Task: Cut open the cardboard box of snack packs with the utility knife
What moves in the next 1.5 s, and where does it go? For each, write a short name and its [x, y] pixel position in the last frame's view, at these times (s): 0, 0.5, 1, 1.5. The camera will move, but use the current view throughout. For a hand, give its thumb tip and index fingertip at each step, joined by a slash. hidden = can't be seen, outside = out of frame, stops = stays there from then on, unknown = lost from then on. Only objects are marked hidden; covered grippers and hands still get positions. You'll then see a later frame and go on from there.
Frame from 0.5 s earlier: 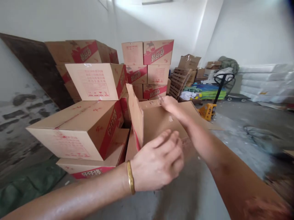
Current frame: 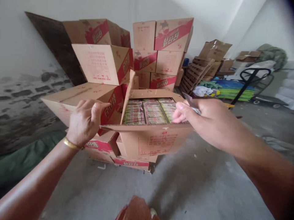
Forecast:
cardboard box of snack packs: [153, 121] [153, 131] [151, 125] [159, 119]
utility knife: [192, 105] [158, 179] [158, 169] [182, 132]
left hand: [95, 108]/[107, 107] [131, 120]/[130, 118] [108, 132]/[107, 129] [112, 128]/[110, 127]
right hand: [176, 104]/[174, 119] [159, 174]/[156, 171] [156, 165]/[156, 156] [181, 132]/[179, 129]

